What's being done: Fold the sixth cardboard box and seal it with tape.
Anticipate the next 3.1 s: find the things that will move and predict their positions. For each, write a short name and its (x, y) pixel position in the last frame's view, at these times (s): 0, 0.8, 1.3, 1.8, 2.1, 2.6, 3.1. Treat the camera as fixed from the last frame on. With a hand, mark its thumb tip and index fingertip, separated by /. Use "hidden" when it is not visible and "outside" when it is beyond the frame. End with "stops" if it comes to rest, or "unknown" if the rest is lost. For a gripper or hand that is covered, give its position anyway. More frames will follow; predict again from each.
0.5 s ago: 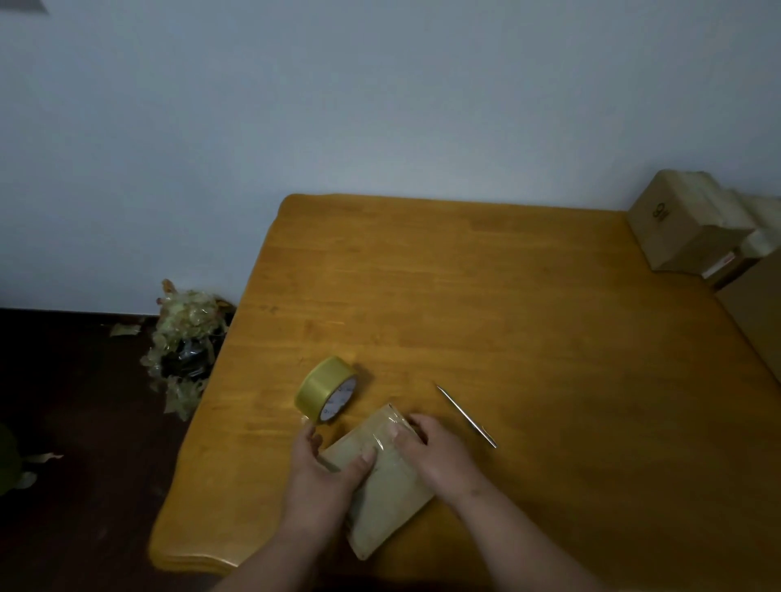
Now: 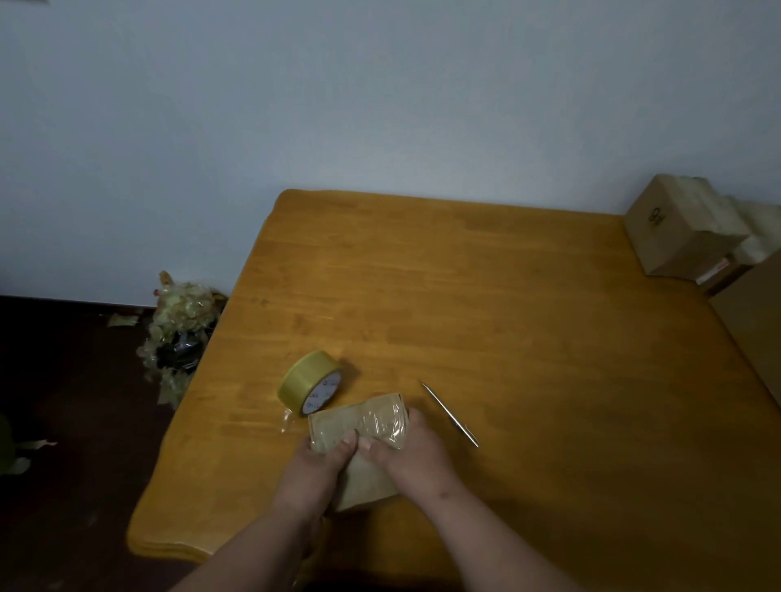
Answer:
small taped cardboard box: (361, 449) (368, 448) (369, 451) (423, 435) (570, 423) (738, 408) (737, 348)
left hand: (357, 433)/(349, 431) (333, 399)/(342, 424) (352, 433)/(349, 423) (388, 393)/(390, 405) (550, 403)/(521, 381) (713, 384)/(668, 341) (726, 355)/(699, 336)
right hand: (359, 438)/(381, 418) (384, 392)/(405, 411) (391, 430)/(392, 411) (469, 417)/(456, 405) (624, 422)/(603, 416) (761, 426)/outside (740, 367)/(769, 366)

